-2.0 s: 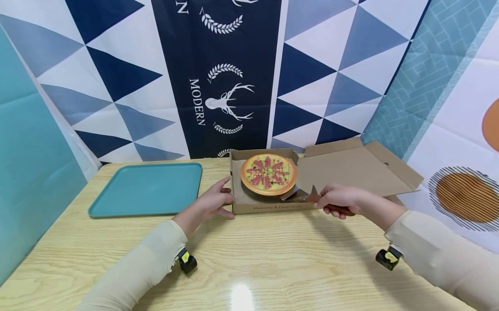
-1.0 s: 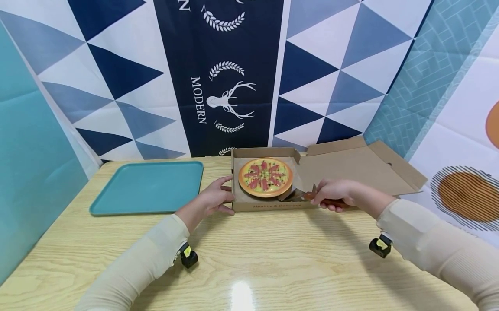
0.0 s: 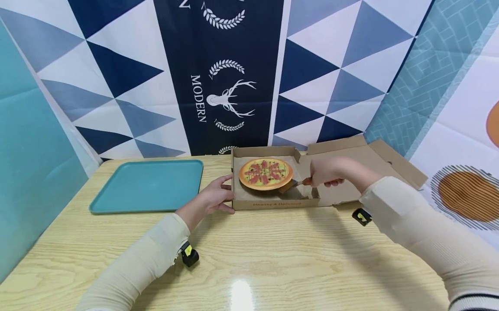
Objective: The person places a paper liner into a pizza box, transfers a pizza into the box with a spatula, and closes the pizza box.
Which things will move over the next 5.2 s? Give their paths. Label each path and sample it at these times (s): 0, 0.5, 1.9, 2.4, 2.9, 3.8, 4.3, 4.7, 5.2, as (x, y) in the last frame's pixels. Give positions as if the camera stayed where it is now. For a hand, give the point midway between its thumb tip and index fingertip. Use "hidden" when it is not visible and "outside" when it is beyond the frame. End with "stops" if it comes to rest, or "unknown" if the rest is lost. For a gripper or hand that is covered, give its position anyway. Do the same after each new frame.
metal spatula with wooden handle: (295, 184) (294, 175) (302, 179) (310, 183) (309, 184) (323, 180) (313, 183) (303, 181) (288, 180)
left hand: (241, 186) (241, 186) (241, 186) (242, 186) (242, 185) (242, 185) (242, 186) (240, 188) (229, 188)
right hand: (324, 188) (322, 170) (330, 161) (342, 168) (341, 171) (368, 166) (355, 186) (342, 195) (322, 198)

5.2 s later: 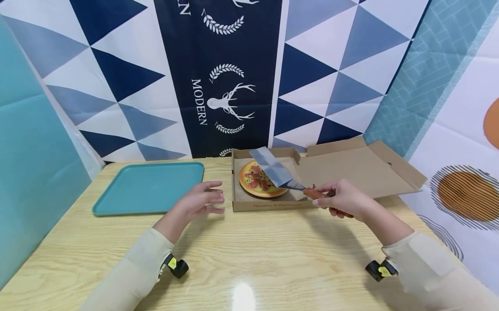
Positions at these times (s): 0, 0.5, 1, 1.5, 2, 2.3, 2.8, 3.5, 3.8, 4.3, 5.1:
metal spatula with wooden handle: (287, 181) (267, 181) (245, 185) (217, 188) (189, 193) (181, 191) (171, 190) (159, 185) stops
left hand: (230, 189) (217, 199) (209, 208) (197, 212) (188, 213) (187, 215) (185, 219) (198, 224) (204, 222) (212, 220) (223, 201)
right hand: (320, 198) (299, 199) (280, 201) (252, 205) (220, 208) (209, 209) (197, 208) (179, 191) (169, 196) (188, 190) (241, 174)

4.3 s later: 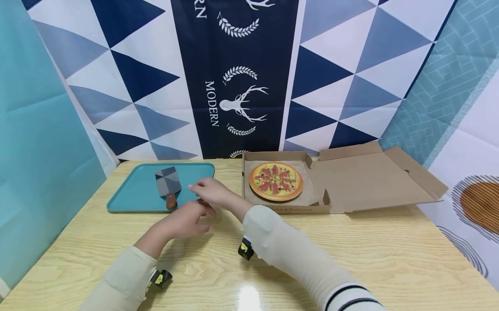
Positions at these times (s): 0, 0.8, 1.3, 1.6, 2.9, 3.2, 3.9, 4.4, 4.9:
left hand: (222, 222) (233, 202) (234, 196) (236, 194) (245, 187) (248, 188) stops
right hand: (199, 191) (252, 176) (292, 179) (318, 178) unknown

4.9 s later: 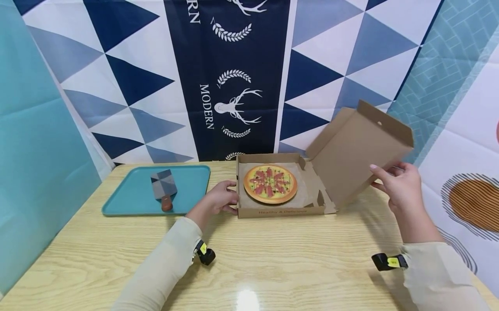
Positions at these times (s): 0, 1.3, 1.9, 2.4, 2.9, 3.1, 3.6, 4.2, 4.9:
cardboard pizza box: (316, 175) (299, 181) (298, 181) (298, 180) (296, 180) (294, 180) (288, 180) (279, 178) (271, 177)
left hand: (247, 191) (246, 215) (236, 195) (230, 171) (233, 176) (232, 179) (229, 191) (227, 202) (232, 214)
right hand: (386, 163) (365, 153) (362, 153) (360, 152) (359, 152) (356, 150) (350, 144) (335, 138) (324, 135)

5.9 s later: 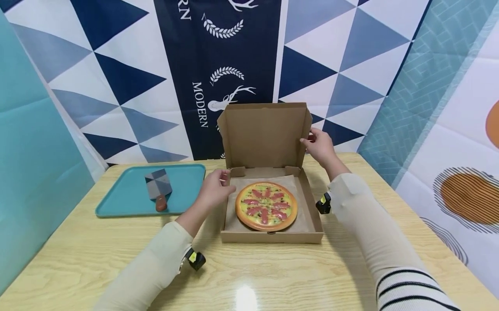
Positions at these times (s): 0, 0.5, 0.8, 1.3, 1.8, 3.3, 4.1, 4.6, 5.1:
cardboard pizza box: (267, 174) (267, 173) (267, 173) (267, 172) (267, 172) (268, 173) (268, 179) (269, 181) (270, 185)
left hand: (241, 179) (229, 141) (234, 139) (239, 133) (233, 126) (232, 129) (231, 128) (235, 141) (236, 160)
right hand: (310, 134) (311, 135) (310, 134) (309, 127) (312, 124) (319, 127) (324, 124) (318, 139) (322, 160)

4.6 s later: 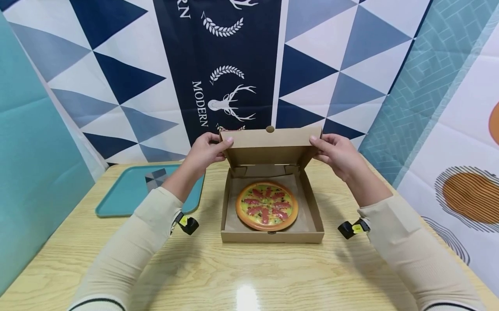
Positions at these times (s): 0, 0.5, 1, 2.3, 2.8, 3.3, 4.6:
cardboard pizza box: (270, 181) (271, 185) (272, 194) (271, 192) stops
left hand: (235, 140) (236, 160) (239, 185) (254, 212) (259, 216) (258, 218) (259, 213)
right hand: (319, 138) (322, 160) (321, 182) (312, 200) (298, 209) (299, 212) (298, 209)

